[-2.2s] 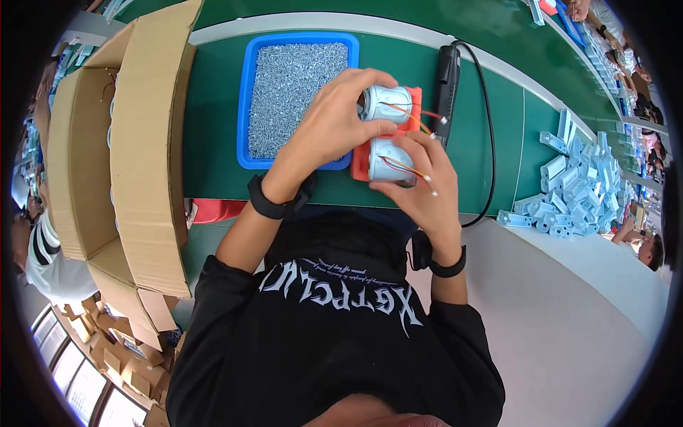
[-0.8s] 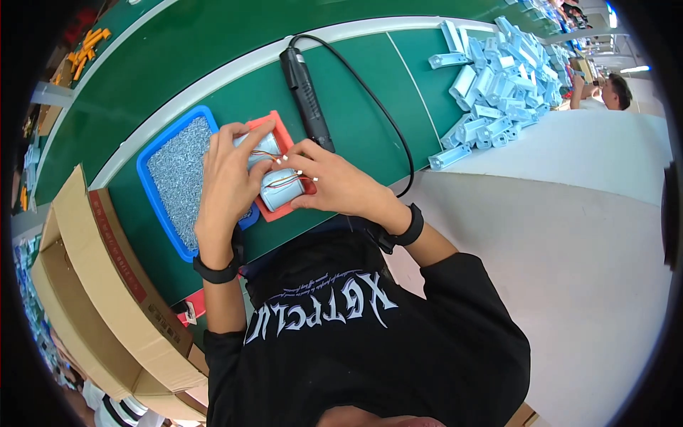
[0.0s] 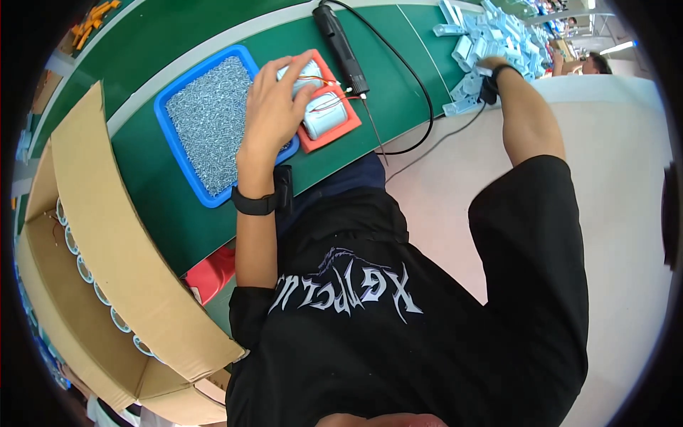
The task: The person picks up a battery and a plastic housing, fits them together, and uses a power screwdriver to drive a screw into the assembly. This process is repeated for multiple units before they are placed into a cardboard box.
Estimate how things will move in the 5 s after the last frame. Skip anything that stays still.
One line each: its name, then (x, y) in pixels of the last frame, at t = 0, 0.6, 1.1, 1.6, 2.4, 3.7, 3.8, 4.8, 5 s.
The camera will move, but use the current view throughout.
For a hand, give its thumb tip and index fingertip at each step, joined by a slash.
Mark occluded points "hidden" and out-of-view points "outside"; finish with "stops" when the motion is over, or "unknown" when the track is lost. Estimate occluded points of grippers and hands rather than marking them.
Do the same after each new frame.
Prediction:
light blue cylindrical battery unit with wires: (305, 77) (305, 77) (305, 77) (305, 77) (305, 77) (277, 91) (280, 92) (277, 100) (278, 104)
light blue plastic housing: hidden hidden hidden (417, 59) (354, 16) (299, 71) (293, 62) (280, 77) (267, 81)
light blue plastic housing: hidden hidden (434, 54) (406, 46) stops
bunch of light blue plastic housings: hidden (424, 60) (388, 34) stops
left hand: (303, 89)/(300, 60) (299, 94)/(296, 63) (298, 95)/(295, 64) (293, 93)/(287, 64) (293, 79)/(292, 69) (298, 101)/(277, 78) (300, 104)/(277, 81) (298, 104)/(279, 79) (297, 107)/(275, 89)
right hand: (465, 56)/(479, 48) (418, 42)/(431, 36) (413, 60)/(442, 56) (407, 66)/(425, 49) (372, 20)/(338, 5) (302, 92)/(286, 71) (301, 90)/(287, 68) (296, 99)/(284, 74) (290, 99)/(275, 75)

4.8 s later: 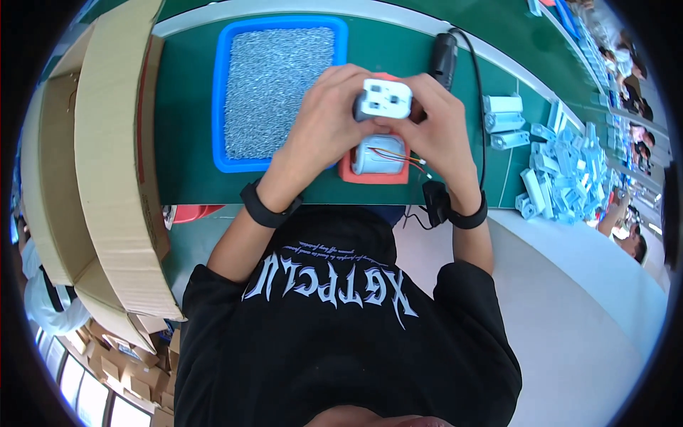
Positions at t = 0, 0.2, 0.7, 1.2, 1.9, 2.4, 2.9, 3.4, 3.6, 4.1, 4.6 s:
light blue cylindrical battery unit with wires: (365, 107) (362, 110) (384, 107) (385, 98) stops
light blue plastic housing: (384, 100) (369, 93) (414, 87) stops
light blue plastic housing: (510, 140) (510, 140) (510, 140) (520, 156) (452, 185) (434, 169) (413, 150) (401, 159) (399, 160) (408, 154) (409, 164)
left hand: (381, 124)/(382, 87) (378, 125)/(371, 92) (382, 119)/(382, 78) (392, 162)/(405, 150) (393, 151)/(400, 140) (382, 157)/(391, 134) (374, 171)/(377, 134) (374, 166)/(380, 130) (375, 165)/(382, 129) (378, 163)/(383, 127) (382, 172)/(379, 133)
right hand: (382, 120)/(390, 89) (377, 114)/(381, 83) (521, 134)/(523, 134) (507, 159)/(529, 158) (418, 198)/(456, 155) (406, 181)/(421, 143) (395, 169)/(397, 144) (397, 167)/(392, 140) (397, 167)/(390, 141) (398, 164)/(389, 139) (508, 393)/(544, 322)

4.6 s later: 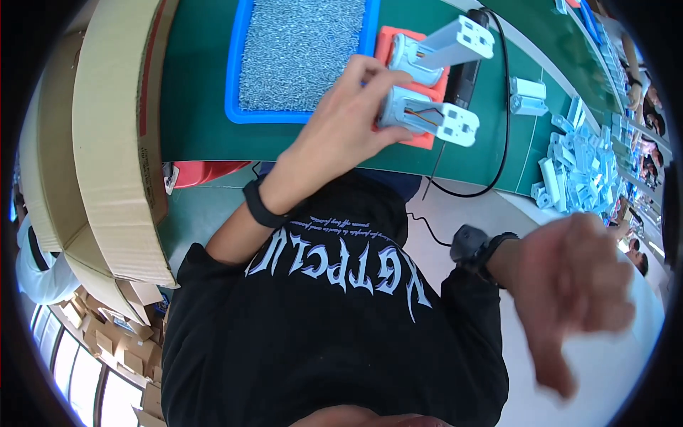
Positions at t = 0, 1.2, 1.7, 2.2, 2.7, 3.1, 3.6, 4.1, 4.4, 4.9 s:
light blue cylindrical battery unit with wires: (403, 111) (413, 100) stops
black power screwdriver: (464, 75) (505, 76) (635, 290) (645, 276) (620, 225) (614, 224) (582, 206) (582, 210) (580, 214) (571, 189)
left hand: (405, 134)/(405, 93) (311, 74)/(314, 67) (394, 116)/(403, 105) (413, 123)/(421, 109) (418, 125)/(428, 117) (412, 119)/(421, 110) (330, 96)/(333, 90) (373, 114)/(381, 105) (398, 122)/(401, 115) (403, 120)/(400, 114)
right hand: (545, 378)/(583, 299) (502, 70)/(503, 53) unknown

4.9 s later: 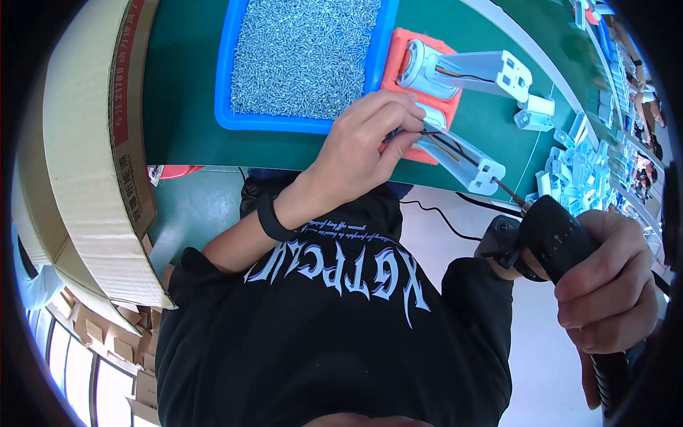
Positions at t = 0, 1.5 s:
black power screwdriver: (576, 267) (589, 282)
left hand: (415, 135)/(413, 129) (406, 126)/(413, 113)
right hand: (572, 393)/(591, 327) (586, 378)/(606, 343)

